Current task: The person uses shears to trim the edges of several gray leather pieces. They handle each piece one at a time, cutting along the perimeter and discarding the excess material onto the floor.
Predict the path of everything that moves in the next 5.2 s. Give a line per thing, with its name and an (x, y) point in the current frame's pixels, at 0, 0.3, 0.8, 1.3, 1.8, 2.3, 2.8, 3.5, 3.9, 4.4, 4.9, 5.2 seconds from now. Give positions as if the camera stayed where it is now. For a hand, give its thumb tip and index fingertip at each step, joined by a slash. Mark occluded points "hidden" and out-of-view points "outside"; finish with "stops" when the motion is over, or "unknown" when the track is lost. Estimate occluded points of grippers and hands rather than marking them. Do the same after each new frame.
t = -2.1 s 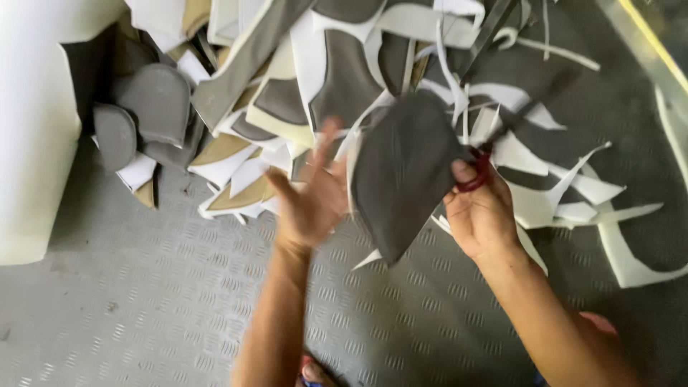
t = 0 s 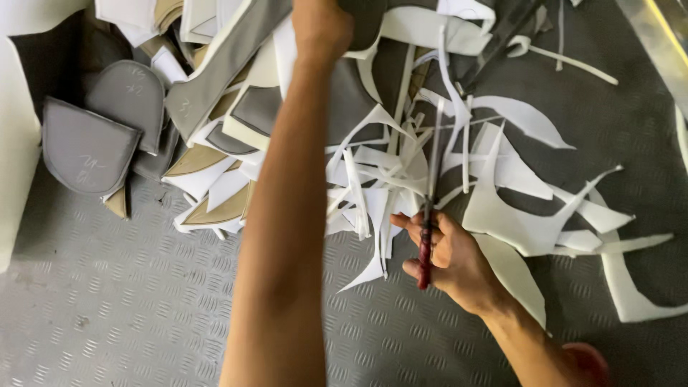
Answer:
red-handled shears: (429, 204) (405, 206) (369, 238) (385, 228) (389, 225) (391, 221) (384, 230) (386, 234) (386, 236) (386, 238) (387, 243) (394, 246)
D-shaped gray leather piece marked 2R: (360, 22) (270, 82) (253, 132) (281, 134) (289, 133) (287, 135) (275, 138) (280, 149) (293, 162) (302, 177) (301, 189) (299, 203)
left hand: (350, 19)/(343, 7) (299, 108)/(285, 87) (282, 148)/(268, 130) (309, 152)/(293, 133) (319, 156)/(301, 135) (319, 167)/(305, 140) (298, 161)/(294, 142) (306, 182)/(301, 152) (316, 198)/(311, 162) (309, 190)/(312, 157) (305, 206)/(311, 162) (303, 224)/(313, 175)
right hand: (407, 268)/(410, 223) (395, 271)/(385, 223) (396, 272)/(354, 253) (410, 297)/(369, 249) (411, 297)/(377, 251) (412, 298)/(382, 253) (411, 308)/(380, 262) (428, 310)/(385, 267) (422, 307)/(382, 267) (428, 310)/(383, 272) (433, 311)/(386, 277) (446, 318)/(393, 280)

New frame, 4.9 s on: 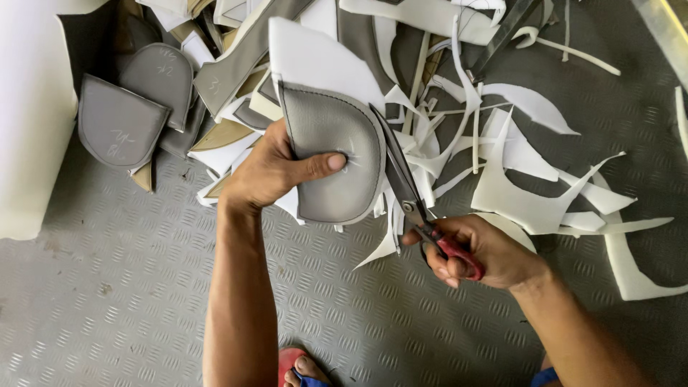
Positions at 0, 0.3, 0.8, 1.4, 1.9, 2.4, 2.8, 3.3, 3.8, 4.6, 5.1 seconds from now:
red-handled shears: (412, 209) (418, 211) (420, 222) (423, 219) (418, 213) (447, 175) (486, 141) (450, 150) (385, 194) (389, 200) (402, 186)
D-shaped gray leather piece marked 2R: (335, 151) (335, 163) (333, 167) (342, 196) (353, 217) (349, 223) (404, 202) (379, 128) (287, 84) (293, 86) (261, 74)
left hand: (340, 164)/(345, 126) (337, 182)/(347, 140) (335, 187)/(354, 149) (341, 213)/(362, 178) (357, 229)/(378, 204) (357, 234)/(377, 202) (356, 172)/(405, 167) (390, 156)/(374, 145) (320, 117)/(301, 105) (331, 122)/(314, 109) (285, 106)/(271, 93)
right hand: (456, 268)/(408, 244) (469, 274)/(415, 247) (474, 278)/(418, 258) (476, 278)/(418, 254) (460, 270)/(409, 244) (438, 231)/(417, 194) (451, 182)/(458, 155) (412, 202)/(420, 169) (409, 264)/(380, 228) (408, 269)/(381, 234) (406, 244)/(391, 227)

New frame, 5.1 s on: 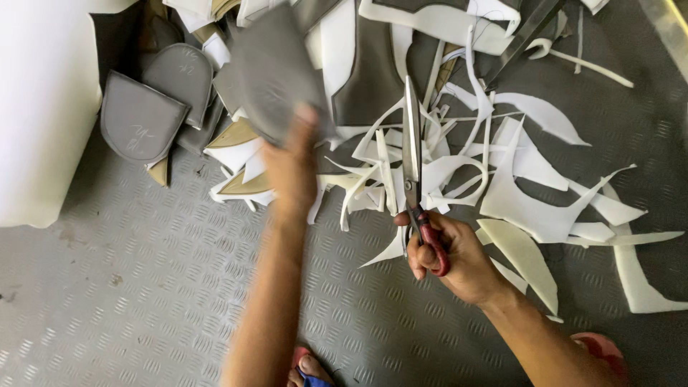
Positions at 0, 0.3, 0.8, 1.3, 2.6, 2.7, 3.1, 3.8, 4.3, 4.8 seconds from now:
red-handled shears: (413, 191) (436, 178) (449, 162) (474, 153) (527, 158) (522, 159) (442, 174) (399, 223) (407, 222) (413, 223)
D-shaped gray leather piece marked 2R: (275, 77) (201, 72) (194, 68) stops
D-shaped gray leather piece marked 3R: hidden hidden hidden hidden outside outside (367, 95) (296, 110) (329, 120) (349, 129)
long flared gray leather panel: (368, 75) (368, 75) (377, 61) (344, 141) (293, 183) stops
left hand: (302, 109)/(287, 96) (238, 99)/(233, 96) (367, 92)/(314, 51) (324, 169)/(296, 133) outside outside (377, 141)/(359, 115) (314, 162)/(297, 123) (341, 172)/(332, 132) (358, 178)/(352, 141)
right hand: (416, 248)/(400, 231) (440, 225)/(413, 206) (445, 198)/(426, 189) (462, 187)/(446, 178) (508, 182)/(494, 173) (504, 185)/(488, 178) (461, 220)/(421, 202) (436, 281)/(394, 251) (438, 281)/(397, 253) (436, 274)/(399, 246)

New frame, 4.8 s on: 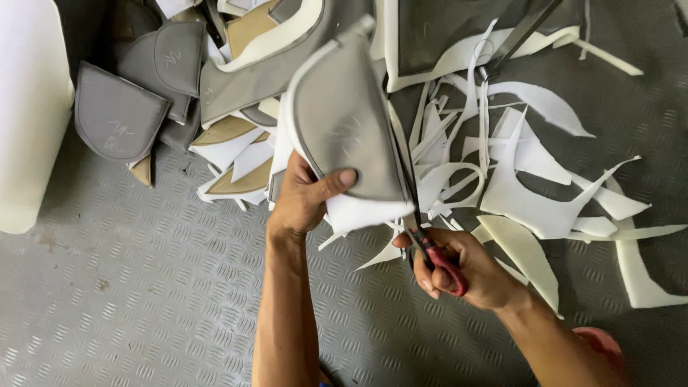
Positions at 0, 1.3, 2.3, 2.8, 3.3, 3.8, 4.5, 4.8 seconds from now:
red-handled shears: (413, 224) (437, 216) (433, 221) (431, 198) (415, 200) (425, 201) (427, 209) (427, 215)
D-shaped gray leather piece marked 3R: (344, 124) (330, 156) (327, 164) (356, 106) (329, 102) (326, 105) (334, 120) (333, 120)
left hand: (354, 177)/(347, 136) (296, 161)/(317, 140) (300, 169)/(322, 153) (237, 157)/(315, 112) (346, 126)/(327, 106) (348, 132)/(332, 109) (349, 147)/(332, 104) (339, 140)/(328, 98)
right hand: (439, 279)/(398, 247) (490, 281)/(426, 243) (462, 281)/(429, 251) (437, 254)/(417, 233) (419, 268)/(401, 231) (438, 272)/(414, 237) (473, 278)/(420, 247) (472, 280)/(420, 251)

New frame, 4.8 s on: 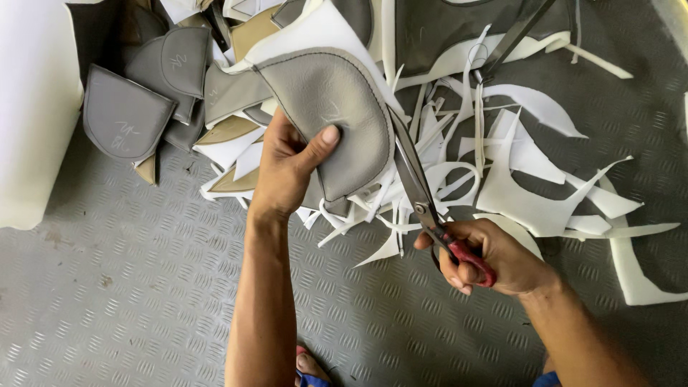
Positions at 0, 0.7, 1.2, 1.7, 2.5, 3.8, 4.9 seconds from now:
red-handled shears: (424, 212) (424, 199) (428, 209) (429, 217) (429, 217) (443, 169) (425, 193)
D-shaped gray leather piece marked 3R: (333, 118) (356, 139) (350, 151) (349, 172) (358, 211) (159, 56) (159, 56)
long curved gray leather panel: (353, 17) (353, 17) (353, 17) (353, 17) (353, 17) (316, 36) (349, 108)
left hand: (339, 137)/(328, 98) (357, 157)/(354, 110) (351, 154)/(359, 119) (351, 173)/(363, 153) (365, 212)/(380, 199) (324, 69)/(281, 10) (387, 147)/(377, 117)
right hand: (466, 273)/(417, 247) (463, 265)/(415, 238) (472, 274)/(420, 245) (476, 278)/(423, 252) (471, 273)/(417, 245) (455, 229)/(423, 208) (432, 271)/(407, 233)

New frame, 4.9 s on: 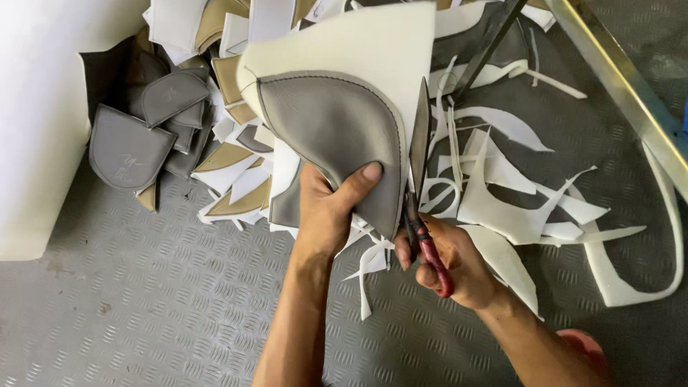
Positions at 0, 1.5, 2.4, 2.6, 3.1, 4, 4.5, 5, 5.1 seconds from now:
red-handled shears: (412, 206) (416, 219) (422, 214) (419, 218) (424, 209) (478, 56) (486, 118) (407, 191) (403, 189)
long curved gray leather panel: (339, 134) (328, 137) (354, 164) (357, 165) (368, 187) (388, 167) (342, 144) (255, 85) (258, 92)
left hand: (373, 166)/(365, 140) (345, 189)/(338, 142) (348, 200)/(358, 137) (349, 201)/(360, 140) (351, 220)/(371, 169) (398, 200)/(386, 206) (366, 149)/(349, 128) (270, 76)/(249, 46) (287, 83)/(272, 65)
right hand: (420, 277)/(399, 245) (431, 287)/(405, 246) (460, 289)/(408, 246) (449, 290)/(406, 251) (450, 269)/(408, 237) (426, 99)/(448, 72) (425, 166)/(442, 131) (422, 266)/(391, 210) (420, 268)/(390, 206)

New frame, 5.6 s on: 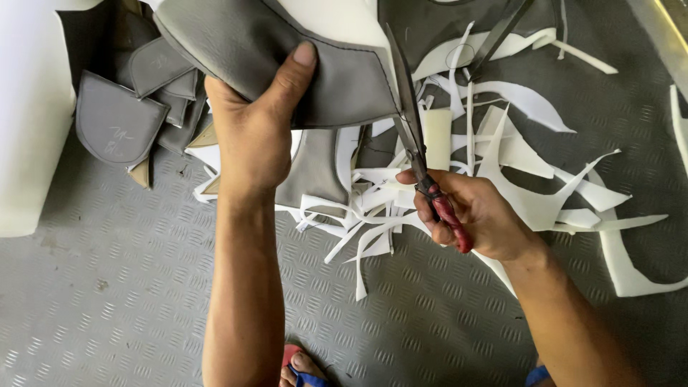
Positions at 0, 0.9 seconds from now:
red-handled shears: (416, 156) (417, 173)
left hand: (307, 55)/(303, 46) (316, 91)/(297, 40)
right hand: (426, 236)/(405, 183) (428, 242)/(404, 199)

